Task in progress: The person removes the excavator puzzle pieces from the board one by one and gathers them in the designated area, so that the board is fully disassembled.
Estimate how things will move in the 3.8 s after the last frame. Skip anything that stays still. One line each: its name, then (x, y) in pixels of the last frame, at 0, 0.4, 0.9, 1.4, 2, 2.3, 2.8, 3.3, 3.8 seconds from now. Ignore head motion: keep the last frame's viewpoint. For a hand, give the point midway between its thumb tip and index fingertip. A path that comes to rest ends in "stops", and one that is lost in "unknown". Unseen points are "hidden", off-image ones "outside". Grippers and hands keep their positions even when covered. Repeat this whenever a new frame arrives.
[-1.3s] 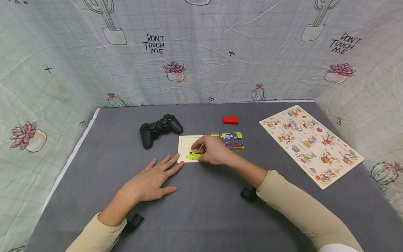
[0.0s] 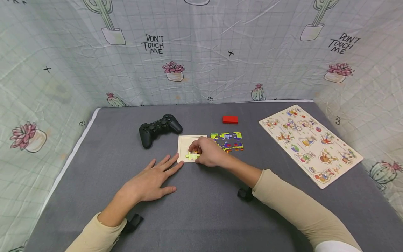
lime green puzzle edge piece: (193, 155) (192, 155) (192, 155) (193, 155) (203, 155) (208, 154) (217, 154) (223, 154) (228, 156)
right hand: (191, 158) (191, 157) (191, 156) (192, 156) (202, 156) (206, 156) (216, 154) (223, 154) (227, 156)

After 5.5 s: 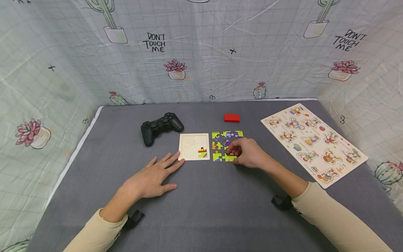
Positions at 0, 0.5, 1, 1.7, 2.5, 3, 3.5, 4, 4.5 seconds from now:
right hand: (229, 159) (229, 158) (226, 155) (206, 153) (201, 154) stops

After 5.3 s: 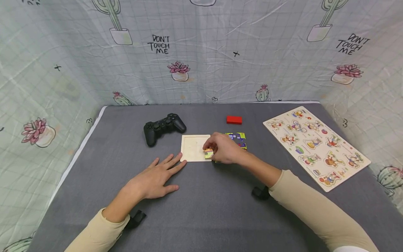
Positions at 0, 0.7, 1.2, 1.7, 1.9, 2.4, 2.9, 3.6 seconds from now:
green and orange puzzle corner piece: (208, 153) (220, 152) (228, 153) (235, 155) (238, 156) (243, 158) stops
right hand: (207, 155) (219, 154) (226, 156) (234, 155) (237, 156) (242, 158) stops

